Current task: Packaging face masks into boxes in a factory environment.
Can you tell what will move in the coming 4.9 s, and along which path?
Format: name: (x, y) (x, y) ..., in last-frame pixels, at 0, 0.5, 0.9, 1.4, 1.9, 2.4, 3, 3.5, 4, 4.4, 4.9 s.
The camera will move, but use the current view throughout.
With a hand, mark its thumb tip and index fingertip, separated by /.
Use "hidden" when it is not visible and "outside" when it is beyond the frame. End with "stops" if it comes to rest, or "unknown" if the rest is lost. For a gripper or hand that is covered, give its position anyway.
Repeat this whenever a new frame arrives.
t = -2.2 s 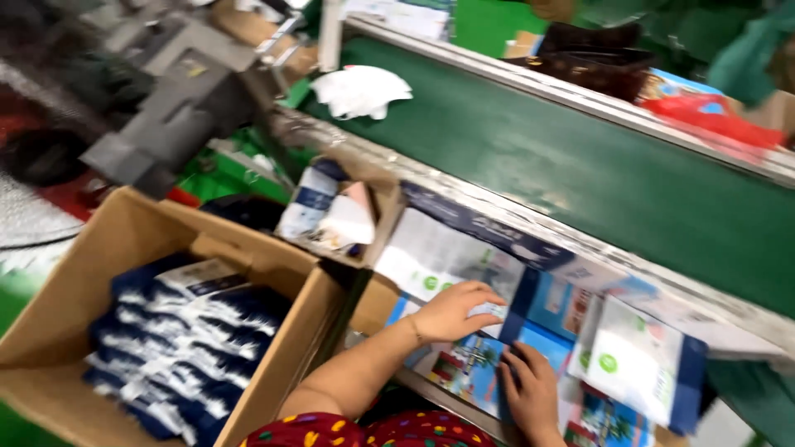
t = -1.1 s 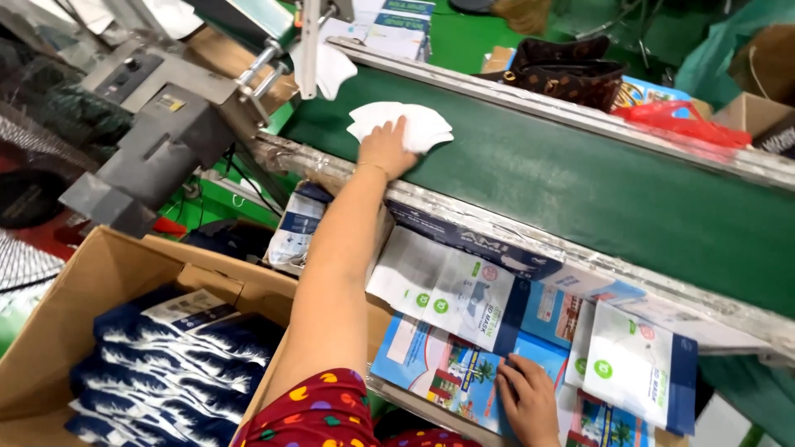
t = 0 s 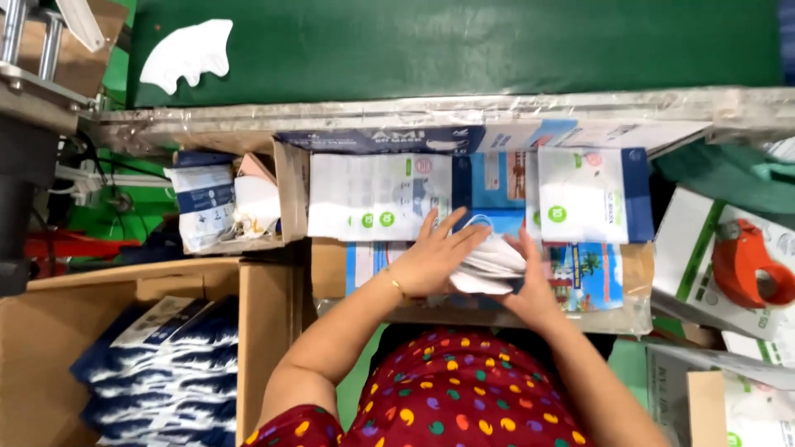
stack of white face masks: (488, 263) (498, 277) (538, 295) (504, 264) (510, 227) hidden hidden hidden hidden hidden hidden
white and navy mask pouch: (407, 195) (407, 195) (416, 196) (452, 184) (461, 204) (490, 288) (503, 288) (607, 181) (590, 175) (634, 186) (634, 186)
left hand: (466, 299)/(485, 230) (478, 281)/(503, 247) (458, 218)/(456, 197) (480, 207)/(476, 204) (489, 238)/(479, 237) (487, 245)/(481, 238) (503, 270)/(493, 263) (544, 208)/(534, 164) (549, 227)/(525, 171) (509, 196)/(501, 159) (539, 260)/(544, 232)
right hand: (490, 288)/(515, 243) (482, 283)/(486, 263) (542, 288)/(537, 271) (514, 263)/(517, 244) (506, 253)/(508, 237) (484, 279)/(484, 271) (512, 279)/(509, 273) (654, 168)/(651, 174) (619, 181)/(663, 165) (522, 253)/(527, 242) (466, 261)/(457, 236)

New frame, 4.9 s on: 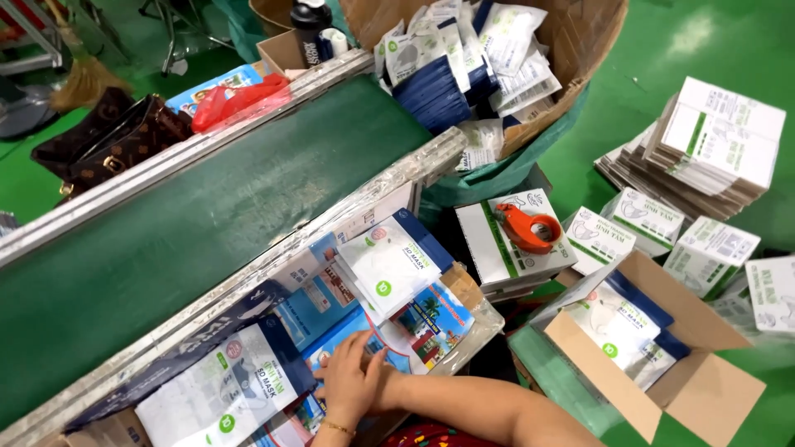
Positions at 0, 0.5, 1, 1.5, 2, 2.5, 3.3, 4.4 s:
stack of white face masks: outside outside outside outside (201, 410) (269, 389) (266, 423) hidden
white and navy mask pouch: (236, 385) (236, 385) (236, 385) (236, 385) (236, 385) (236, 385) (250, 381) (345, 406)
left hand: (384, 353)/(369, 331) (377, 351)/(365, 333) (238, 316)/(205, 297) (78, 329)/(71, 312) (310, 393)/(248, 358) (348, 390)/(333, 346) (290, 356)/(284, 361) (345, 387)/(336, 383)
right hand: (343, 405)/(320, 394) (344, 400)/(318, 388) (346, 400)/(332, 381) (337, 376)/(321, 360) (348, 373)/(334, 329) (355, 380)/(338, 367) (365, 382)/(339, 373) (376, 399)/(365, 393)

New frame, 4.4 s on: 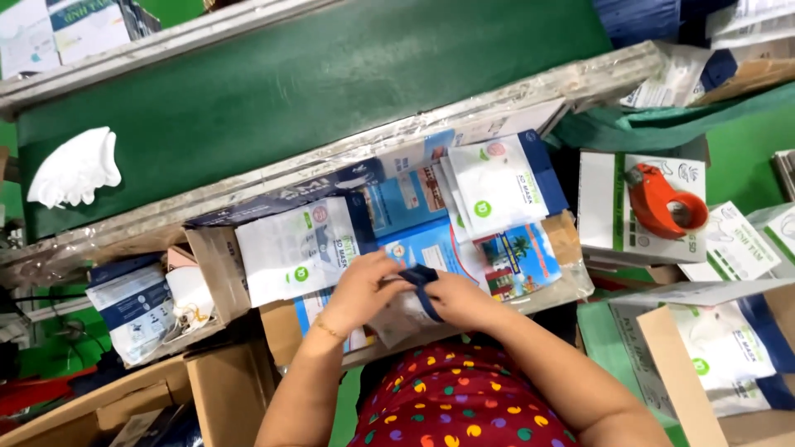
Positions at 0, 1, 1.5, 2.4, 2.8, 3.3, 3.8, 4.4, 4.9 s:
white and navy mask pouch: (507, 184) (473, 177) hidden hidden hidden hidden hidden hidden hidden
stack of filled mask pouches: (499, 187) (478, 184) (485, 256) outside outside outside outside outside hidden
white and green cardboard box: (707, 365) (707, 365) (707, 365) (707, 365) (707, 365) (734, 380) (745, 366) (742, 362) (729, 366)
left hand: (410, 288)/(403, 279) (470, 183)/(433, 158) (438, 268)/(446, 212) (654, 355)/(687, 331) (725, 292)/(740, 277) (712, 360)/(742, 352) (730, 358)/(736, 355) (690, 380)/(740, 367) (689, 387)/(743, 358)
right hand: (427, 306)/(419, 295) (511, 172)/(527, 162) (480, 277)/(522, 213) (791, 360)/outside (713, 367)/(754, 339) (788, 442)/outside (685, 421)/(729, 385) outside (773, 391)/(783, 378)

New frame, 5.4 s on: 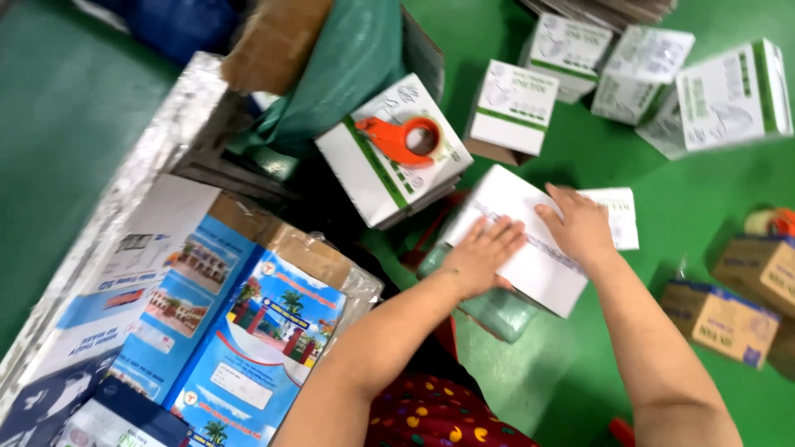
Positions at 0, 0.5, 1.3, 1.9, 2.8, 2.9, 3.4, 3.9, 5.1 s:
white and green cardboard box: (522, 241) (530, 233) (516, 244) (511, 242) (533, 243) (535, 238) (546, 244) (656, 132) (558, 118)
orange tape dispenser: (402, 139) (401, 133) (560, 236) (560, 238) (628, 299) (649, 314) (596, 306) (674, 255) (651, 271)
white and green cardboard box: (394, 150) (394, 150) (394, 150) (394, 150) (394, 150) (394, 150) (394, 150) (394, 150) (527, 222)
left hand: (509, 289)/(522, 235) (513, 287)/(520, 242) (497, 221)/(508, 212) (444, 170)/(442, 186) (497, 269)/(492, 205) (496, 264)/(491, 203) (501, 245)/(480, 199) (486, 185)/(489, 157) (491, 298)/(493, 290)
right hand: (537, 204)/(548, 180) (406, 166)/(400, 114) (578, 243)/(569, 220) (572, 245)/(564, 226) (639, 294)/(635, 283) (652, 309)/(649, 295) (601, 311)/(600, 299) (653, 270)/(695, 253) (629, 283)/(676, 276)

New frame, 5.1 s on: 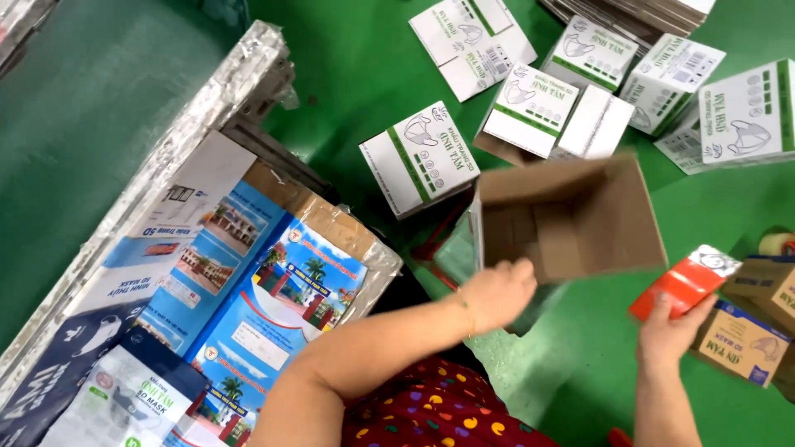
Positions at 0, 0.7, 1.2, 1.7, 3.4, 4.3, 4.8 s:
orange tape dispenser: (682, 284) (614, 236) (665, 222) (332, 227) (298, 209) (282, 176) (282, 156)
white and green cardboard box: (559, 223) (523, 211) (562, 244) (581, 245) hidden hidden hidden
left hand: (519, 296)/(521, 289) (460, 249)/(476, 234) (487, 270)/(505, 264) (513, 298)/(536, 272) (446, 319)/(452, 283) (235, 365)/(210, 346) (46, 267)/(27, 250)
right hand: (659, 294)/(710, 291) (581, 250)/(611, 221) (687, 238)/(669, 225) (392, 249)/(333, 233) unknown

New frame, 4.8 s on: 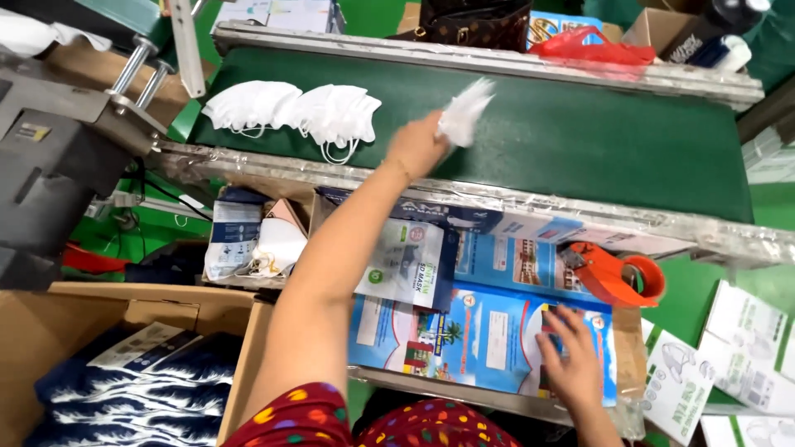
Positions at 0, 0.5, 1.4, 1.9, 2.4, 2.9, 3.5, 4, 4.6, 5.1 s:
stack of white face masks: (463, 114) (504, 304) (541, 325) (501, 322) (499, 295) (495, 307) hidden hidden hidden hidden
white and navy mask pouch: (400, 262) (400, 262) (391, 268) (421, 239) (441, 271) (465, 309) (458, 317) (469, 336) (531, 294) (540, 299)
stack of white face masks: (335, 115) (335, 115) (335, 115) (335, 115) (335, 115) (335, 115) (335, 115) (335, 115) (335, 115) (474, 142)
left hand: (440, 147)/(444, 131) (472, 320)/(479, 256) (435, 287)/(433, 288) (434, 248)/(424, 248) unknown
right hand: (541, 339)/(553, 313) (503, 328)/(518, 296) (535, 345)/(534, 326) (498, 340)/(496, 318) (486, 306)/(494, 301) (481, 334)/(478, 321) (498, 344)/(506, 326) (492, 349)/(498, 342) (560, 315)/(579, 308) (547, 344)/(573, 315)

